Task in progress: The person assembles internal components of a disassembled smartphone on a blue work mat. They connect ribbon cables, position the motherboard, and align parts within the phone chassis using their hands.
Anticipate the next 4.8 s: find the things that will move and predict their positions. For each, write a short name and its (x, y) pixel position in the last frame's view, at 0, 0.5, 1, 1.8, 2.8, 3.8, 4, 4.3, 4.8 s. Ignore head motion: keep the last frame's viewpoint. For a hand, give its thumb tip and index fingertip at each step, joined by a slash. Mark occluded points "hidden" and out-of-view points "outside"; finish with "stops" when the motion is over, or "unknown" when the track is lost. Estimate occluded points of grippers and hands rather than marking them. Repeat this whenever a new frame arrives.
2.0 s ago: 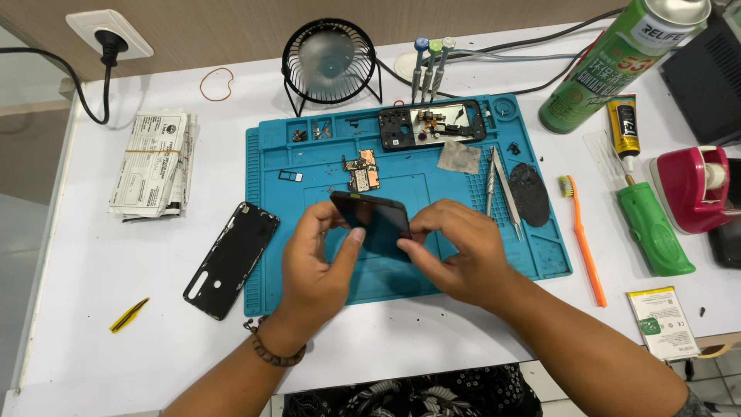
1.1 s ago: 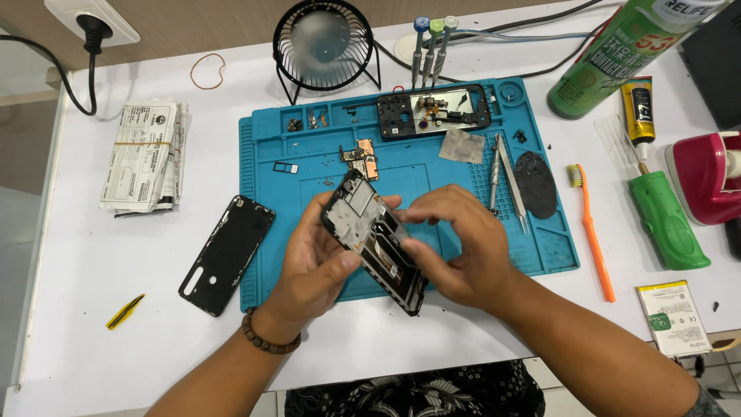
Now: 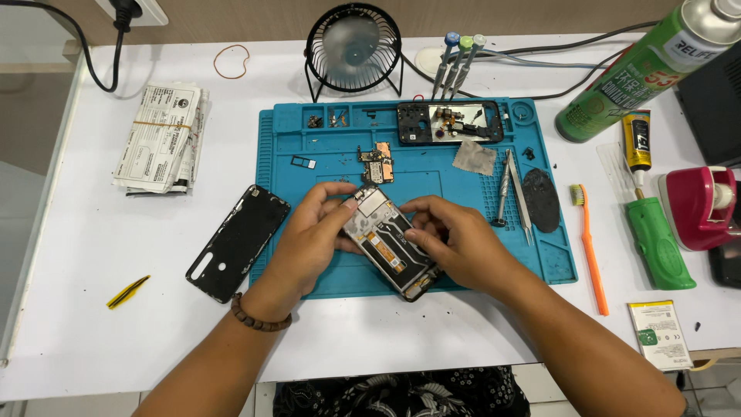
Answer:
phone chassis with screen and orange ribbon cable: (389, 243) (382, 254) (378, 264) (393, 290) (380, 237) (376, 251) (370, 253) stops
small black charging circuit board: hidden hidden hidden (403, 194) (416, 181) (418, 200) (410, 227) stops
left hand: (351, 203)/(357, 190) (336, 219)/(351, 199) (339, 224)/(351, 208) (375, 259)/(381, 251) (374, 229)/(380, 200) (378, 231)/(380, 205) (372, 233)/(375, 208) stops
right hand: (410, 232)/(401, 209) (401, 171)/(398, 156) (397, 163)/(399, 158) (417, 202)/(405, 197) (433, 181)/(425, 172) (440, 197)/(434, 195) (430, 220)/(423, 221) (447, 177)/(439, 172) (463, 135)/(459, 132)

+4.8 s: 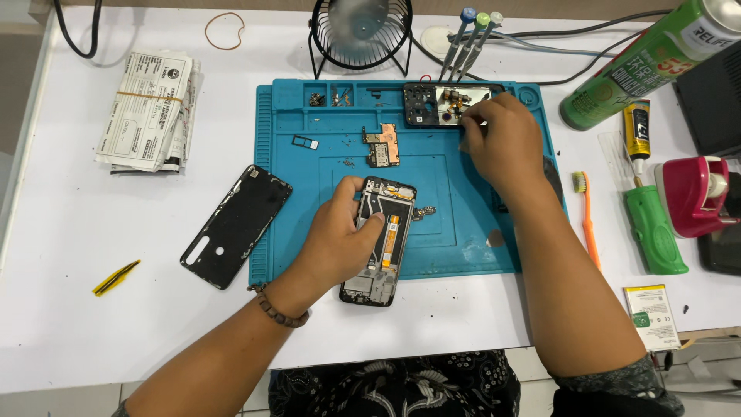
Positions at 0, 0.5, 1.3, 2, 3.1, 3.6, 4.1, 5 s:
phone chassis with screen and orange ribbon cable: (380, 242) (377, 243) (395, 245) (398, 248) (405, 247) (403, 246) stops
left hand: (382, 220)/(382, 195) (382, 221)/(379, 193) (397, 218)/(406, 199) (398, 211)/(406, 201) (400, 216)/(404, 194) (397, 215)/(399, 188) (393, 214)/(398, 187) (393, 213)/(397, 182)
right hand: (471, 118)/(467, 115) (467, 115)/(469, 110) (419, 180)/(416, 179) (414, 182)/(412, 179) (414, 188)/(414, 181) (392, 198)/(393, 198) (390, 198)/(391, 194) (407, 182)/(405, 152)

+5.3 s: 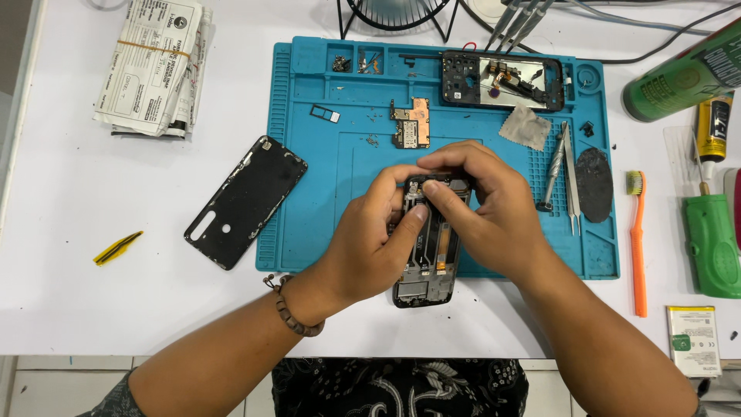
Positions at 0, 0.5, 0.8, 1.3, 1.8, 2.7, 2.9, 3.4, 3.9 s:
small black charging circuit board: hidden hidden hidden hidden hidden (464, 185) (476, 163) (450, 179) (431, 187)
left hand: (420, 209)/(426, 175) (407, 191)/(429, 180) (409, 192)/(429, 185) (409, 198)/(425, 192) (413, 199)/(430, 193) (407, 199)/(426, 175) (415, 195)/(426, 178) (418, 206)/(430, 173) (419, 206)/(432, 174)
right hand: (431, 184)/(424, 164) (425, 188)/(424, 166) (424, 191)/(422, 171) (425, 196)/(421, 176) (429, 198)/(427, 178) (484, 194)/(479, 187) (487, 173)/(493, 166) (465, 181)/(463, 177) (448, 186)/(443, 184)

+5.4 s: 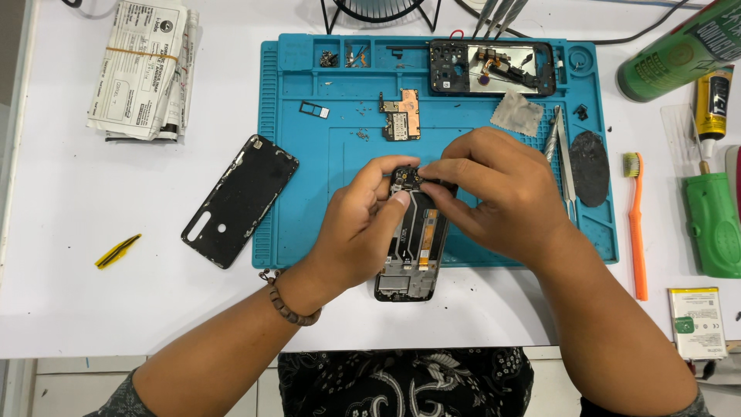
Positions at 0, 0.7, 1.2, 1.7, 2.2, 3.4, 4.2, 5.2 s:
right hand: (423, 179)/(425, 169) (427, 178)/(431, 171) (431, 178)/(432, 171) (427, 186)/(429, 179) (429, 188)/(429, 186) stops

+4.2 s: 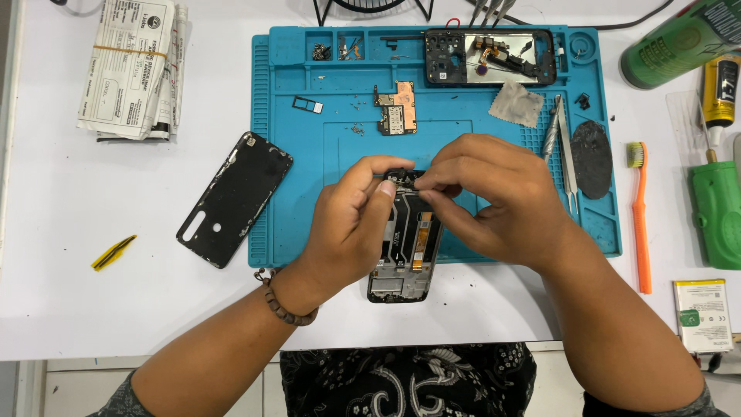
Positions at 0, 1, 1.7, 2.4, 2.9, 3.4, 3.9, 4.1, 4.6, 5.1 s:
left hand: (389, 185)/(412, 170) (392, 191)/(415, 172) (400, 198)/(416, 170) (399, 199)/(414, 167) (400, 198)/(415, 166) (401, 200)/(416, 167) (400, 199)/(415, 166) (399, 199)/(416, 167) (394, 190)/(414, 170) (396, 188)/(408, 176)
right hand: (420, 189)/(421, 185) (423, 186)/(424, 185) (424, 181)/(424, 180) (420, 190)/(424, 177) (417, 183)/(421, 174) (419, 186)/(423, 176) (419, 184)/(423, 175) (419, 183)/(420, 173) (414, 181)/(420, 182) (418, 190)/(413, 162)

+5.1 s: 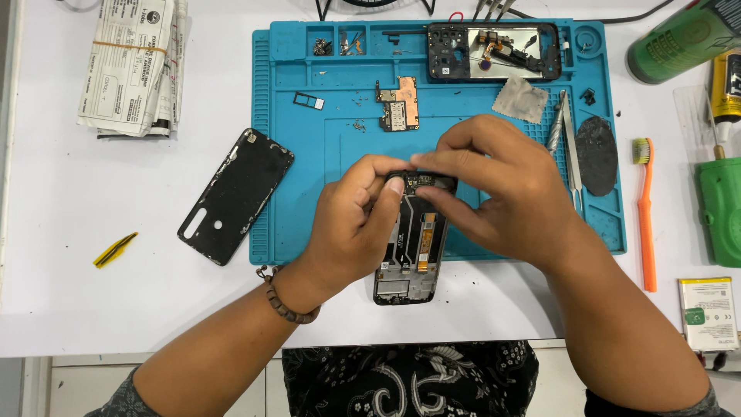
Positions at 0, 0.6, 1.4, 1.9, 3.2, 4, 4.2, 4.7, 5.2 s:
left hand: (398, 184)/(410, 173) (396, 184)/(412, 171) (399, 193)/(416, 169) (401, 193)/(416, 177) (396, 188)/(413, 168) (397, 187)/(386, 122) stops
right hand: (420, 187)/(415, 158) (422, 185)/(419, 169) (419, 180)/(436, 179) (417, 187)/(434, 188) (433, 185)/(429, 174) (427, 190)/(429, 172) stops

